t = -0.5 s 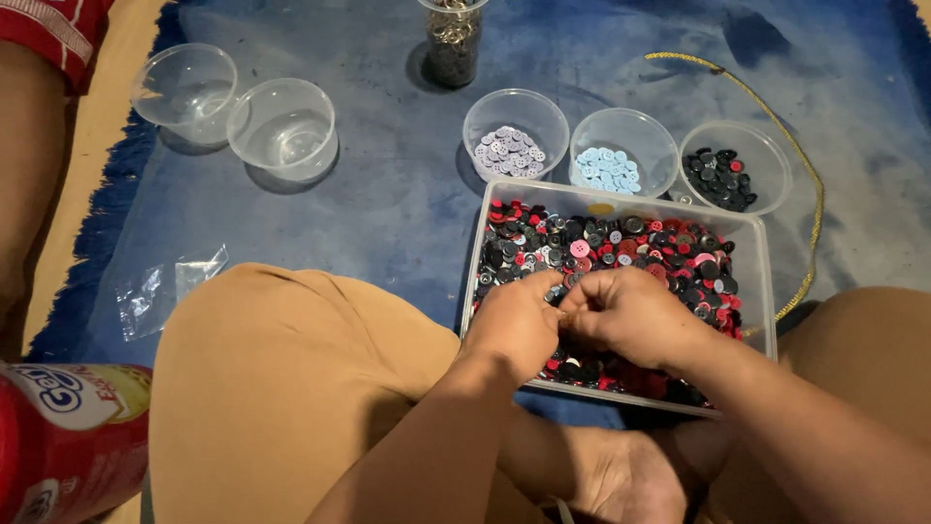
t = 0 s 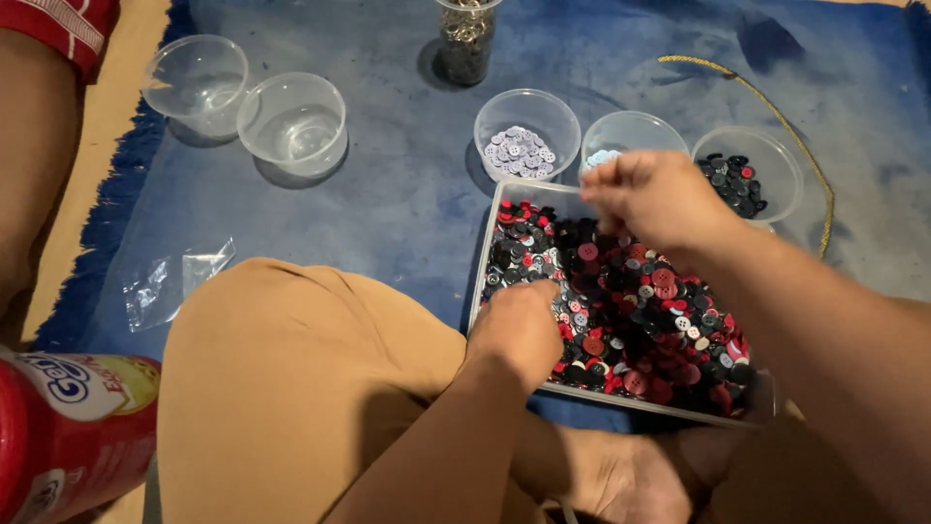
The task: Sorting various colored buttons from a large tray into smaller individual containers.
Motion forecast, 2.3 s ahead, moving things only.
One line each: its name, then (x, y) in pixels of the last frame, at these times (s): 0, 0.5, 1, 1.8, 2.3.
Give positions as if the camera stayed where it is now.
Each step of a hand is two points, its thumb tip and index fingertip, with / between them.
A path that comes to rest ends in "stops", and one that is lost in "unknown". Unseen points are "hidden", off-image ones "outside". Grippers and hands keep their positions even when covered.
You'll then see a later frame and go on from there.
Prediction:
left hand: (542, 326)/(553, 293) (539, 328)/(546, 313) (545, 311)/(542, 321) (570, 354)/(572, 354) (604, 336)/(599, 345)
right hand: (593, 195)/(589, 187) (583, 319)/(572, 316) (575, 325)/(573, 318) (613, 346)/(617, 343) (647, 326)/(657, 330)

